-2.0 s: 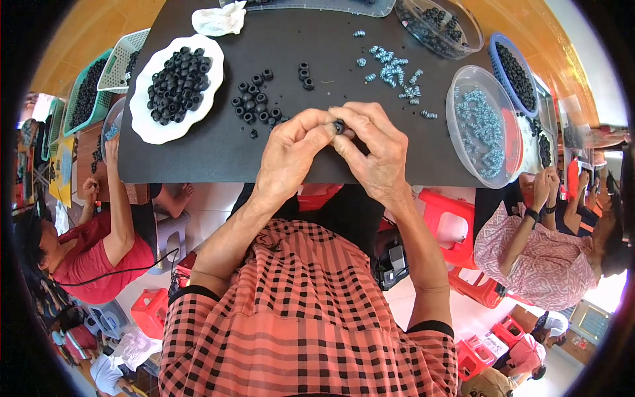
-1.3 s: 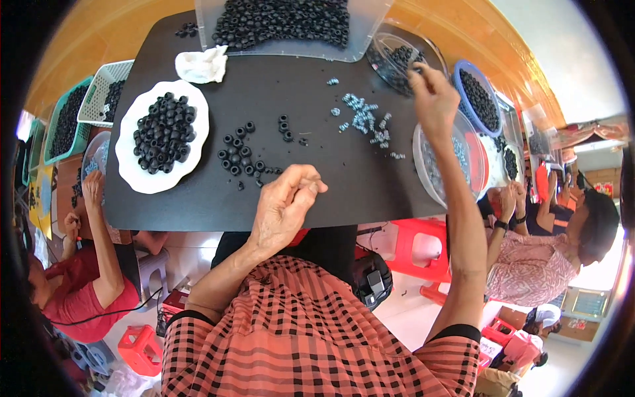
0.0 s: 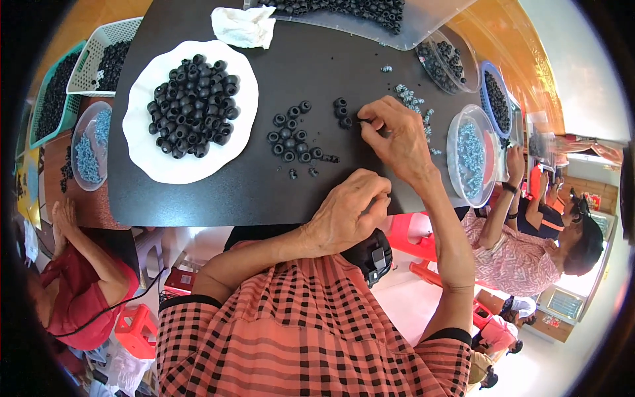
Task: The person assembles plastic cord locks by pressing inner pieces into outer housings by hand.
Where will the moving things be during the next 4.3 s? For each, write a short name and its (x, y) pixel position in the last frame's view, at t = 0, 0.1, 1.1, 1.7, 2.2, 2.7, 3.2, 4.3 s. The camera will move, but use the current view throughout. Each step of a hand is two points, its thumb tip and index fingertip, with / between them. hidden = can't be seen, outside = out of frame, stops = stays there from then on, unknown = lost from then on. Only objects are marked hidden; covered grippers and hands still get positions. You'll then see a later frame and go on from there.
black cord lock housing: (340, 103) (340, 103) (371, 151) (370, 168) (362, 171) (362, 172) (369, 177) (309, 154)
left hand: (383, 202)/(384, 193) (382, 199)/(383, 191) (361, 156)/(377, 154) (365, 169)/(371, 169) (360, 178)/(370, 175) (360, 178)/(371, 174) (364, 182)/(374, 176) (307, 171)/(326, 157)
right hand: (368, 125)/(368, 117) (367, 126)/(366, 118) (375, 164)/(373, 146) (371, 181)/(372, 164) (383, 157)/(378, 149) (402, 156)/(402, 145) (417, 141)/(417, 127) (335, 191)/(335, 170)

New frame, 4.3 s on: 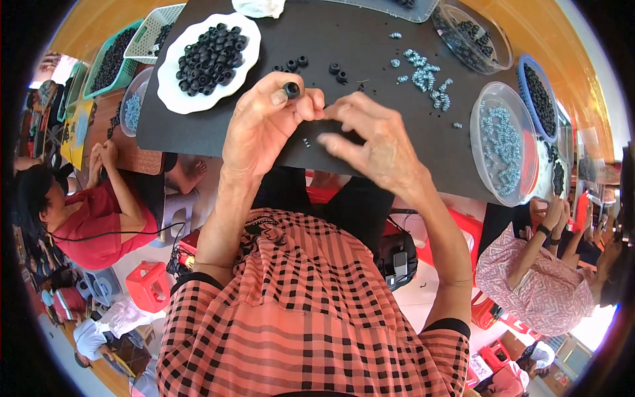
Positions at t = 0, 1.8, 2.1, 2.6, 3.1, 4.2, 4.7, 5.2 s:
black cord lock housing: (291, 90) (350, 127) (343, 124) (340, 114) (328, 111) (343, 116) (347, 118) (349, 118)
small black plunger: (360, 87) (360, 87) (360, 87) hidden hidden (354, 110) stops
left hand: (275, 95)/(301, 89) (337, 126)/(354, 128) (335, 125)/(350, 126) (331, 118)/(350, 116) (319, 114)/(338, 112) (336, 116)/(352, 119) (341, 121)/(353, 124) (343, 125)/(353, 125)
right hand: (326, 141)/(330, 121) (355, 125)/(350, 121) (388, 91)/(385, 86) (369, 96)/(365, 86) (360, 109)/(353, 93) (361, 109)/(354, 101) (360, 114)/(355, 105) (361, 115)/(355, 106)

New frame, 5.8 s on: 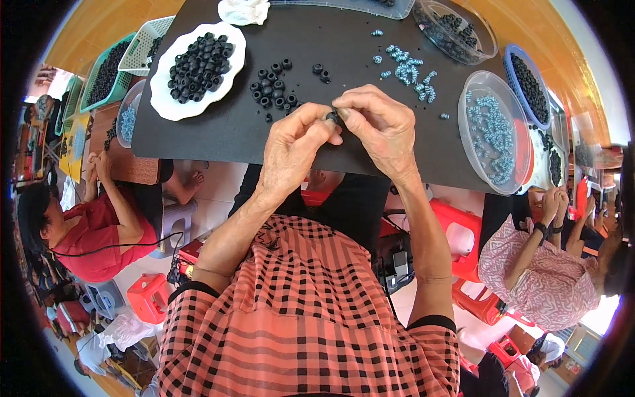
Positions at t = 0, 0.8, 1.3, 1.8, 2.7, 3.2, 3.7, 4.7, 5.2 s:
left hand: (328, 123)/(338, 123) (325, 120)/(337, 121) (327, 122)/(338, 122) (322, 116)/(337, 112) (321, 116)/(336, 117) (321, 116)/(334, 115) (320, 114)/(337, 112) (322, 113)/(335, 116) (321, 106)/(342, 118)
right hand: (345, 114)/(338, 104) (343, 114)/(335, 102) (341, 117)/(335, 102) (336, 124)/(329, 95) (340, 125)/(332, 97) (333, 124)/(328, 99) (333, 124)/(329, 96) (332, 124)/(337, 100) (331, 126)/(336, 102)

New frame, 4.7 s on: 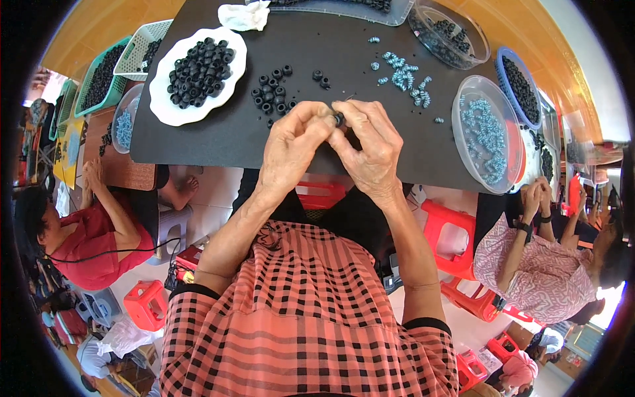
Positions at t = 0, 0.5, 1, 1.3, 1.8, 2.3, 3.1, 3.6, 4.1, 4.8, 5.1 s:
left hand: (323, 118)/(335, 121) (322, 112)/(342, 124) (325, 116)/(337, 129) (325, 115)/(342, 122) (330, 113)/(335, 136) (300, 107)/(326, 121) (335, 127)/(344, 133) (339, 135)/(342, 138) (335, 135)/(340, 138) (330, 132)/(336, 134) (331, 131)/(337, 134)
right hand: (332, 130)/(338, 106) (332, 131)/(337, 108) (337, 126)/(336, 104) (333, 129)/(337, 106) (338, 126)/(341, 109) (344, 120)/(345, 109) (454, 24)/(462, 34) (380, 55)/(376, 46) (405, 64)/(400, 56) (410, 80)/(404, 72) (398, 101)/(391, 95)

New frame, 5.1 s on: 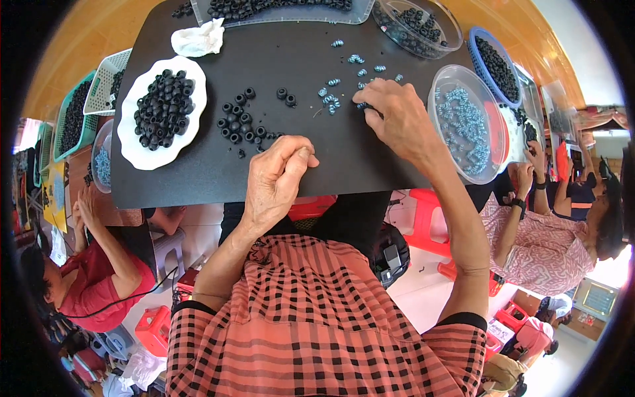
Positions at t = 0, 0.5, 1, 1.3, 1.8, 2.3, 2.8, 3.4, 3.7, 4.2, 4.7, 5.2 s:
black cord lock housing: (291, 100) (291, 100) (291, 100) (295, 96) (302, 90) (323, 118) (325, 125) (329, 130) (331, 129) (330, 127) (327, 131) (331, 142)
small blue spring: (362, 105) (361, 102) hidden hidden hidden (342, 121) (338, 124) (338, 127) (339, 128) hidden hidden hidden
left hand: (303, 151)/(310, 152) (307, 151)/(315, 151) (272, 112)/(275, 104) (286, 103)/(293, 81) (292, 99)/(301, 82) (318, 131)/(323, 113) (321, 136)/(325, 123) (328, 142)/(330, 124) (328, 141)/(331, 122) (327, 133)/(330, 121) (324, 137)/(329, 127) (324, 152)/(333, 139)
right hand: (370, 105)/(362, 100) (365, 106)/(364, 100) (337, 132)/(329, 121) (337, 132)/(329, 121) (339, 128)/(335, 116) (344, 127)/(348, 117) (343, 130)/(346, 120) (339, 132)/(340, 123) (342, 130)/(340, 118) (337, 133)/(335, 120) (339, 131)/(335, 121) (342, 124)/(341, 116)

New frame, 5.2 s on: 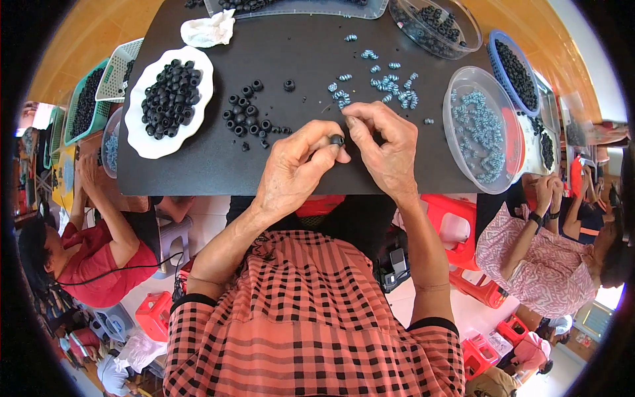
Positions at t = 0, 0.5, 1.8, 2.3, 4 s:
black cord lock housing: (336, 140) (338, 143) (314, 150) (316, 151) (326, 161)
left hand: (329, 150)/(340, 137) (330, 153)/(341, 139) (310, 163)/(317, 146) (311, 161)/(319, 143) (320, 173)/(328, 155)
right hand: (349, 121)/(348, 114) (347, 125)/(343, 116) (294, 111)/(289, 102) stops

